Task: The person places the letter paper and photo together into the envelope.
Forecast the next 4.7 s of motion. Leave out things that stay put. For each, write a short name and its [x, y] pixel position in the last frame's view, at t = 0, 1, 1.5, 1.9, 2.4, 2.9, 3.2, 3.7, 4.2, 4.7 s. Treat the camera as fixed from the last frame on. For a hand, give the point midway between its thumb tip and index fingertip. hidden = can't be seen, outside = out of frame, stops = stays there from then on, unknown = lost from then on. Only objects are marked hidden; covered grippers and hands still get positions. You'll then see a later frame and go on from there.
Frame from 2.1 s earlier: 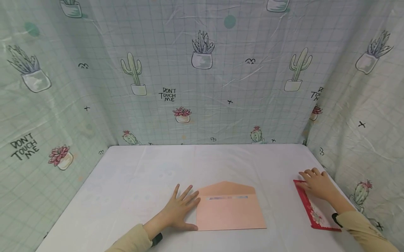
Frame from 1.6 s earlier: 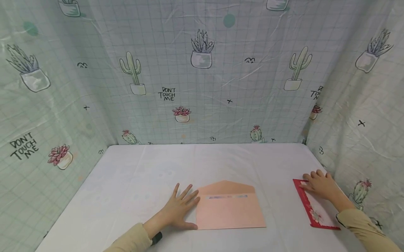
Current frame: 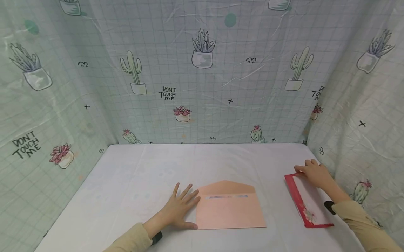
red-bordered floral letter paper with photo: [309, 200] [285, 173] [273, 175] [266, 175] [268, 177] [267, 179] [266, 179] [264, 179] [263, 177] [261, 180]
right hand: [298, 174] [301, 157] [292, 162] [287, 165] [288, 169] [287, 168] [284, 167] [282, 167] [282, 165] [279, 168]

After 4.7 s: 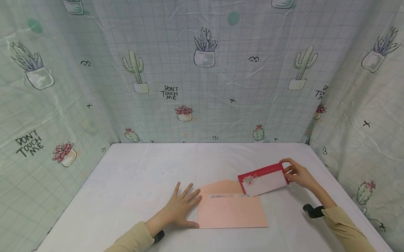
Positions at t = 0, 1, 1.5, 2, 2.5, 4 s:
red-bordered floral letter paper with photo: [263, 180] [257, 183] [257, 183] [249, 185] [242, 186] [228, 189]
right hand: [281, 169] [273, 168] [271, 166] [263, 170] [255, 172] [244, 181]

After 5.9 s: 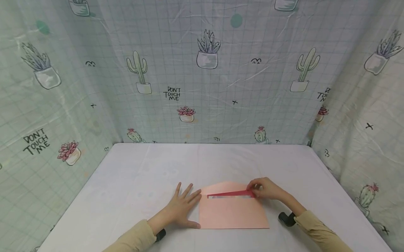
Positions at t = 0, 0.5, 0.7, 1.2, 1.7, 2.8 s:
red-bordered floral letter paper with photo: [233, 194] [231, 194] [229, 194] [225, 196] [222, 196] hidden
right hand: [249, 191] [244, 192] [240, 194] [231, 199] [228, 203] [229, 204]

